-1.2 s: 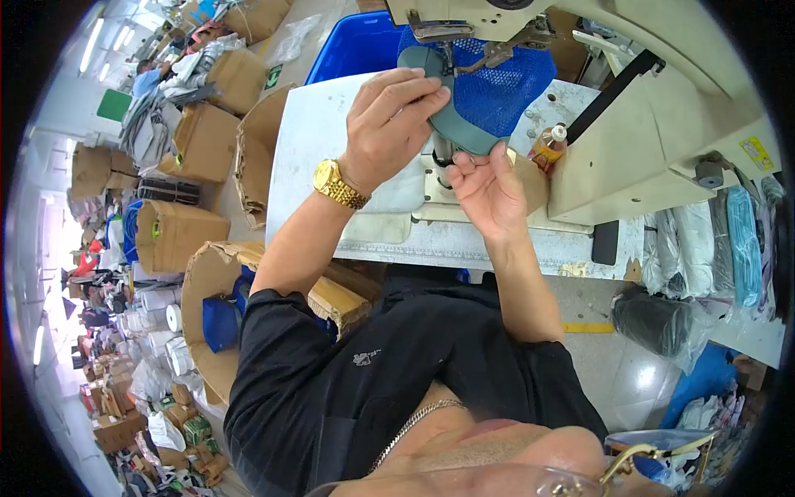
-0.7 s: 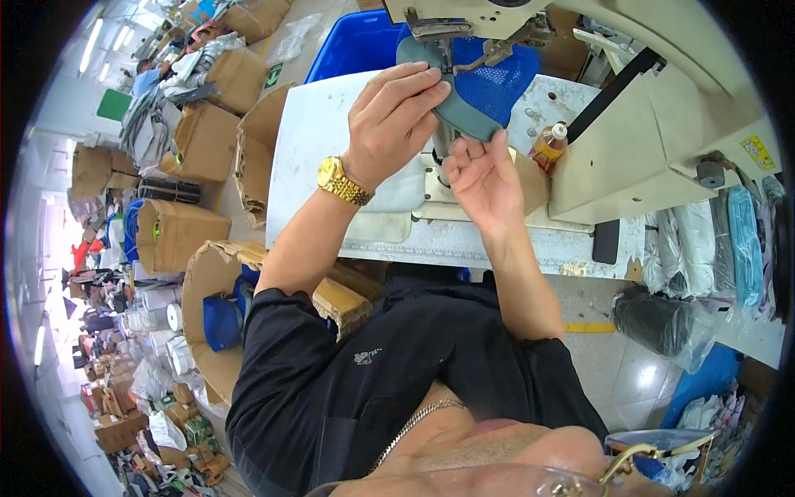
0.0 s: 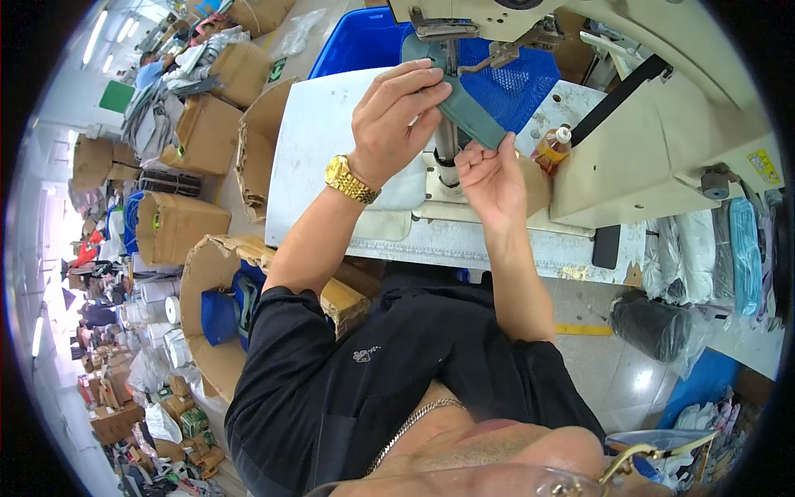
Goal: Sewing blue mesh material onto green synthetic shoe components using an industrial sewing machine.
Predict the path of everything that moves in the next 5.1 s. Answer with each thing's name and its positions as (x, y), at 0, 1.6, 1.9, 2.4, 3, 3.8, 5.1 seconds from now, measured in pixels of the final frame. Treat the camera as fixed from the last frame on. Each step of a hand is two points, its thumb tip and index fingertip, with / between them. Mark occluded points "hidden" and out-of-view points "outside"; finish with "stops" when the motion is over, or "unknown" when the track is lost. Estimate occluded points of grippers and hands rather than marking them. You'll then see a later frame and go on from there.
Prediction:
blue mesh pouch with green trim: (491, 89) (514, 121) (516, 117) (506, 134) (508, 131) (508, 116) (500, 112)
left hand: (436, 100)/(448, 88) (437, 96)/(444, 75) (441, 91)/(446, 71) (439, 96)/(448, 79) (436, 96)/(447, 78) (442, 97)/(446, 74) (450, 101)/(452, 87)
right hand: (514, 134)/(497, 128) (539, 219)/(511, 195) (577, 181)/(588, 153) (539, 184)/(540, 166) (538, 168)/(542, 148) (539, 141)/(540, 125) (510, 116)/(518, 83)

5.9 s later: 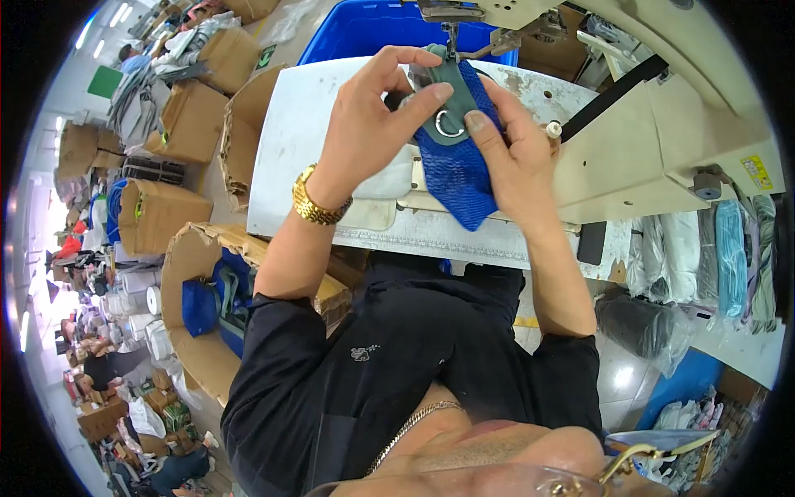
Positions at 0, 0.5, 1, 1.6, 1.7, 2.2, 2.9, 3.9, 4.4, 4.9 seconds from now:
blue mesh pouch with green trim: (460, 139) (440, 142) (417, 145) (411, 144) (410, 141) (413, 135) (420, 128) (428, 92) (445, 112) (450, 110)
left hand: (444, 98)/(431, 64) (435, 76)/(436, 56) (436, 96)/(429, 53) (428, 99)/(431, 49) (433, 102)/(434, 49) (439, 85)/(439, 41) (440, 71)/(432, 40) (431, 76)/(424, 58) (430, 70)/(430, 60) (435, 69)/(428, 57)
right hand: (471, 115)/(471, 84) (477, 119)/(481, 86) (470, 105)/(467, 97) (432, 128)/(473, 75) (434, 125)/(474, 71) (440, 106)/(475, 58) (449, 98)/(476, 50) (446, 115)/(447, 104) (459, 89)/(472, 76) (463, 76)/(474, 72)

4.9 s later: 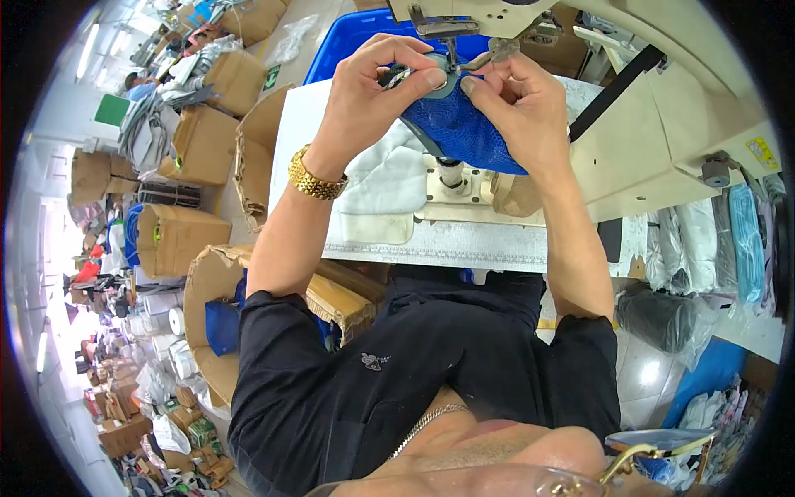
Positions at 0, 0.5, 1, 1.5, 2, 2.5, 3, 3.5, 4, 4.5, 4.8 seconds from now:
blue mesh pouch with green trim: (457, 122) (460, 116) (462, 108) (460, 108) (453, 105) (451, 96) (452, 91) (466, 92) (472, 85) (493, 91) (496, 89)
left hand: (438, 82)/(430, 71) (439, 73)/(430, 67) (435, 66)/(426, 66) (436, 64)/(421, 66) (436, 62)/(418, 69) (437, 62)/(412, 72) (420, 124)/(438, 100) (421, 108)/(435, 97) (429, 111)/(441, 99) (433, 106)/(443, 90) (431, 106)/(443, 87)
right hand: (466, 86)/(477, 82) (472, 78)/(472, 64) (474, 72)/(464, 57) (491, 89)/(490, 71) (472, 89)/(477, 72) (471, 80)/(471, 59) (473, 135)/(427, 127) (496, 141)/(466, 129) (511, 128)/(482, 118) (531, 131)/(512, 115) (528, 134)/(508, 117)

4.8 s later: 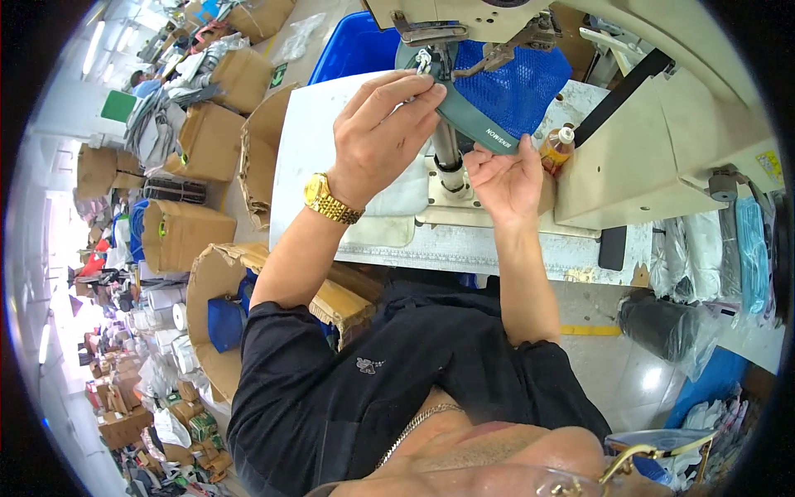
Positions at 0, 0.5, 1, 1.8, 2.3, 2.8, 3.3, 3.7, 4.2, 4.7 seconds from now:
blue mesh pouch with green trim: (497, 92) (502, 98) (514, 122) (515, 135) (512, 138) (513, 130) (513, 130) (497, 96) (491, 123) (507, 137)
left hand: (430, 110)/(441, 90) (428, 105)/(439, 88) (423, 104)/(434, 82) (442, 113)/(443, 87) (443, 114)/(448, 90) (441, 113)/(441, 86) (440, 114)/(442, 88) (409, 94)/(397, 68) (409, 112)/(416, 87) (440, 113)/(452, 94)
right hand: (531, 138)/(510, 121) (533, 145)/(502, 128) (497, 195)/(477, 166) (578, 213)/(586, 171) (546, 205)/(565, 170) (543, 193)/(562, 160) (545, 178)/(561, 149) (514, 163)/(535, 121) (515, 155)/(548, 98) (541, 166)/(553, 125)

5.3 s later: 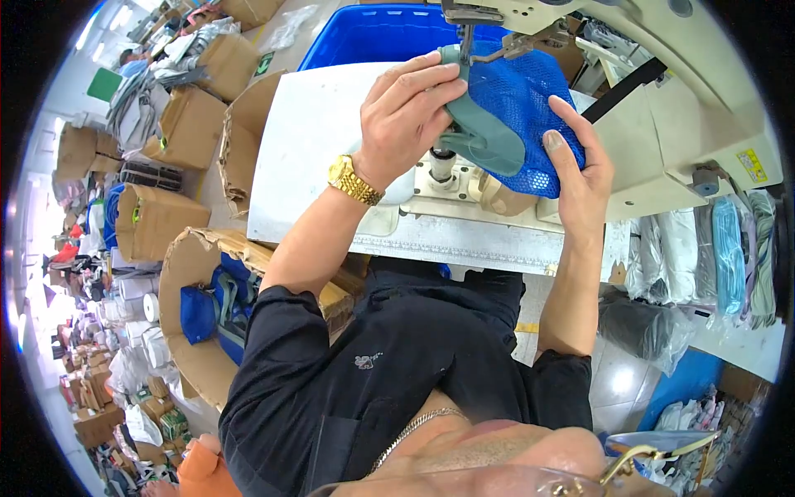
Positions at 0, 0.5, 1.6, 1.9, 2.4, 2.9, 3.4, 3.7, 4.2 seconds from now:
blue mesh pouch with green trim: (507, 119) (510, 115) (493, 127) (491, 125) (481, 127) (478, 135) (462, 142) (436, 141) (444, 137)
left hand: (444, 100)/(460, 86) (462, 110)/(475, 95) (444, 95)/(457, 84) (445, 93)/(459, 83) (444, 96)/(452, 79) (453, 99)/(437, 81) (460, 103)/(438, 87) (445, 87)/(434, 78) (440, 79)/(429, 63)
right hand: (545, 135)/(550, 105) (527, 116)/(537, 90) (506, 102)/(502, 97) (502, 99)/(498, 96) (497, 99)/(493, 89) (498, 107)/(488, 90) (475, 127)/(478, 95) (455, 140)/(469, 100) (468, 146)/(484, 98)

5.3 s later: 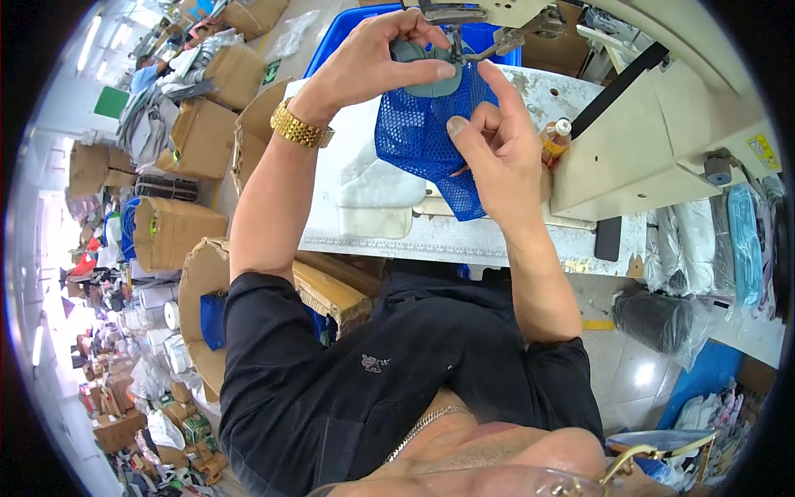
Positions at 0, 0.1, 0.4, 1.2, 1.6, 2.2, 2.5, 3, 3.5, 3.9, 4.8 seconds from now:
blue mesh pouch with green trim: (429, 124) (429, 125) (435, 118) (461, 112) (462, 109) (467, 103) (465, 103) (464, 102) (467, 99) (479, 92) (469, 46)
left hand: (449, 75)/(441, 48) (448, 75)/(440, 49) (444, 68)/(440, 48) (443, 71)/(430, 64) (436, 72)/(433, 57) (447, 78)/(436, 65) (448, 71)/(438, 61) (448, 60)/(437, 53) (449, 55)/(438, 51) (458, 47)/(447, 47) (444, 9)/(441, 17)
right hand: (452, 125)/(479, 70) (453, 125)/(480, 70) (460, 110)/(480, 63) (483, 79)/(486, 49) (489, 75)/(490, 46) (501, 74)/(497, 51) (483, 91)/(478, 62) (488, 80)/(478, 54) (497, 80)/(487, 54) (509, 78)/(505, 48) unknown

